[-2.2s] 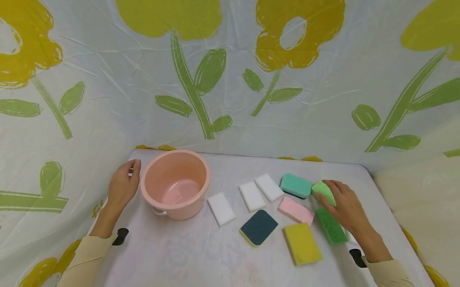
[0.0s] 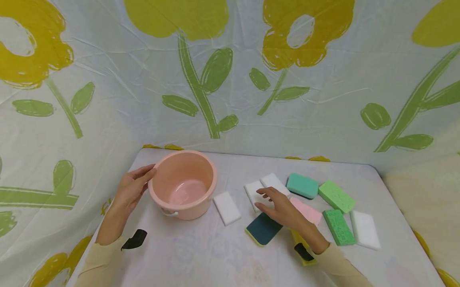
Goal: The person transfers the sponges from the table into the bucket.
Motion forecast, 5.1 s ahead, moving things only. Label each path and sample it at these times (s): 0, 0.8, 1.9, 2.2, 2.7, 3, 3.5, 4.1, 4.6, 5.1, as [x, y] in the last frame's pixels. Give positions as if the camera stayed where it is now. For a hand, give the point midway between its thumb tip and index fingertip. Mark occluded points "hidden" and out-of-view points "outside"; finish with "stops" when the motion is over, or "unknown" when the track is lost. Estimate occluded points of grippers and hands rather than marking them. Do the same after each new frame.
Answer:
white sponge: [227, 208] [227, 208] [226, 207] [230, 201] [235, 188] [236, 179] [226, 163] [201, 165] [189, 174] [185, 186]
right hand: [264, 199] [242, 203] [239, 202] [242, 196] [249, 184] [249, 177] [241, 161] [215, 162] [203, 171] [195, 183]

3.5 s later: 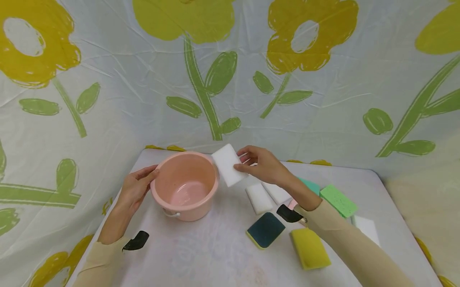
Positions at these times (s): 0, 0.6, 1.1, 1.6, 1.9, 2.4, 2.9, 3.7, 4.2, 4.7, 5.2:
white sponge: [229, 165] [204, 167] [192, 175] [187, 187] [188, 193] [189, 195] [192, 197] stops
right hand: [243, 163] [218, 164] [205, 172] [198, 184] [198, 192] [201, 194] [201, 186] [211, 174] [222, 179] [237, 189] [249, 202]

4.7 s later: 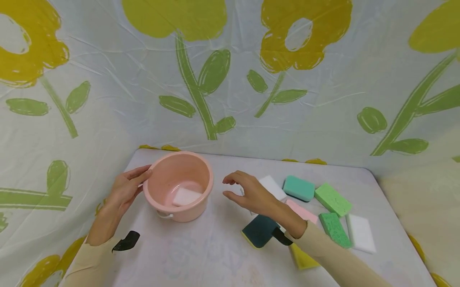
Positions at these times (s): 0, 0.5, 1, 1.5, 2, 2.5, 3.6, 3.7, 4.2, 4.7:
dark green and yellow sponge: [260, 230] [260, 230] [260, 230] [256, 231] [258, 233] [267, 238] [257, 225] [256, 224] [250, 210] [238, 196]
right hand: [231, 190] [243, 202] [250, 218] [255, 229] [260, 229] [265, 234] [265, 216] [265, 213] [261, 200] [254, 187]

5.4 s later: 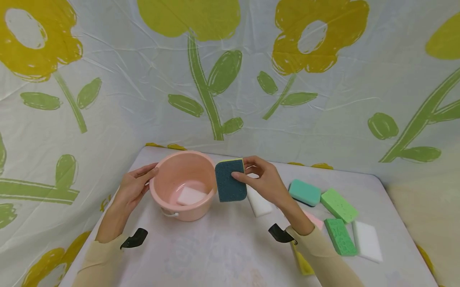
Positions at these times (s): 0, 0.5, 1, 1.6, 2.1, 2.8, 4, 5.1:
dark green and yellow sponge: [231, 180] [217, 171] [204, 164] [189, 175] [189, 190] [194, 190] stops
right hand: [245, 171] [232, 162] [219, 156] [198, 167] [193, 187] [194, 182] [218, 173] [255, 183]

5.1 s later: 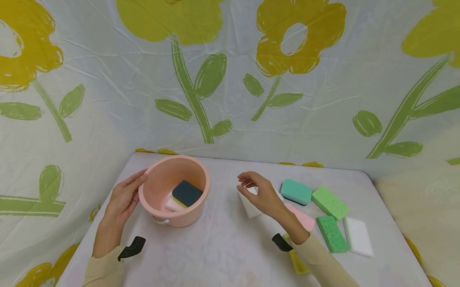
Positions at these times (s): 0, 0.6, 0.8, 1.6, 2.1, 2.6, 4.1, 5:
white sponge: [250, 203] [250, 203] [250, 203] [250, 202] [246, 202] [244, 200] [231, 173] [199, 161]
right hand: [246, 184] [254, 193] [257, 196] [261, 201] [258, 201] [258, 197] [247, 171] [217, 160]

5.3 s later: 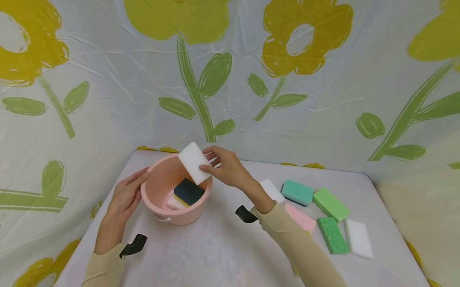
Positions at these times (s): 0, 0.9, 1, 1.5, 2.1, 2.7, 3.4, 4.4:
white sponge: [195, 163] [171, 188] [169, 191] [170, 198] [169, 202] stops
right hand: [209, 162] [183, 187] [182, 190] [183, 201] [181, 198] [190, 188] [202, 178] [227, 181]

